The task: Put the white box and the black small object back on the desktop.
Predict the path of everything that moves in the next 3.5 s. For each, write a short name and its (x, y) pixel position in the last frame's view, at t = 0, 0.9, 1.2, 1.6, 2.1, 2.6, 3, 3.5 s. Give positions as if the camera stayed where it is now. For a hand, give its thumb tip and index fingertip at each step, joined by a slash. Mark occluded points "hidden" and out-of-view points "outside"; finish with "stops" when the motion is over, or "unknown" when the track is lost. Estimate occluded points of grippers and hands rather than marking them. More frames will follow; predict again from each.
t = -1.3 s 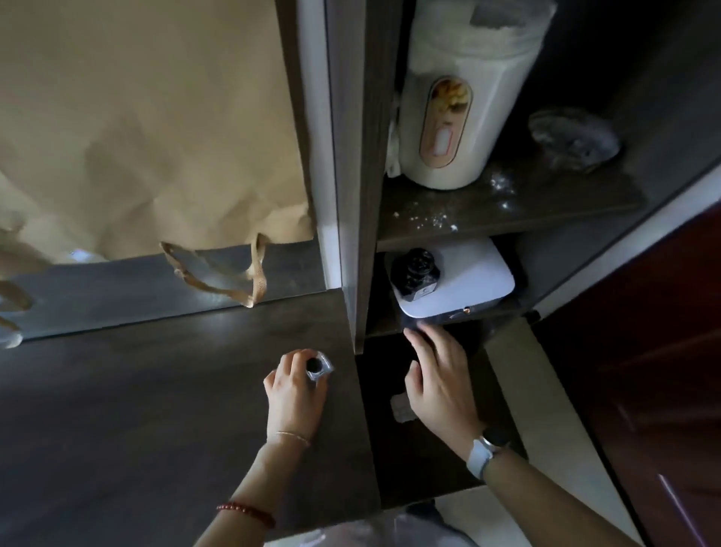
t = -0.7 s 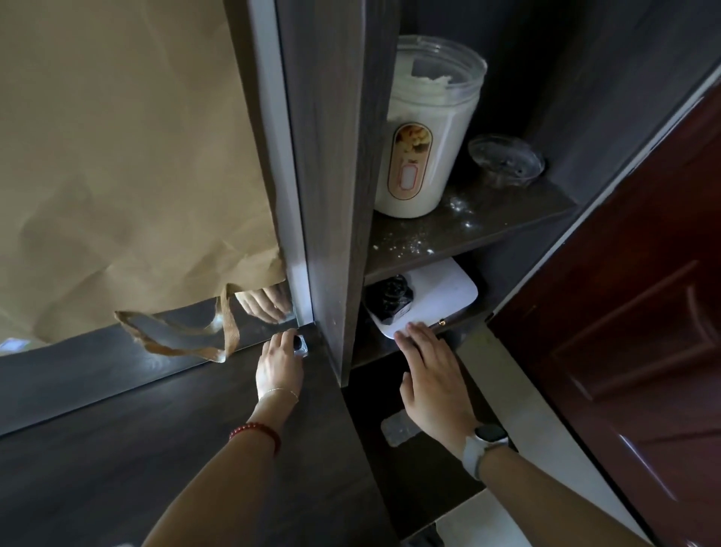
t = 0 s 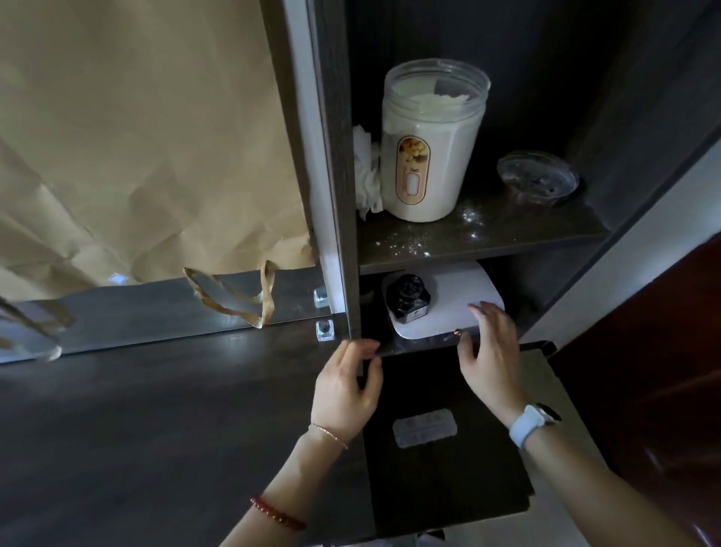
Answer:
white rounded box with gold clasp: (444, 299) (462, 326) (454, 390) (250, 531) (75, 489) (88, 453) (77, 453) (77, 453)
small black octagonal jar: (408, 297) (422, 332) (420, 394) (216, 540) (43, 493) (62, 458) (50, 464) outside
left hand: (375, 357)/(377, 346) (459, 362)/(395, 320) (446, 434)/(386, 375) outside/(177, 525) (52, 534)/(7, 481) (63, 493)/(47, 440) (49, 488)/(51, 438) outside
right hand: (465, 336)/(469, 309) (495, 335)/(509, 319) (493, 409)/(514, 389) outside/(328, 508) (116, 499)/(151, 475) (122, 476)/(154, 452) (101, 478)/(117, 435) (49, 503)/(73, 459)

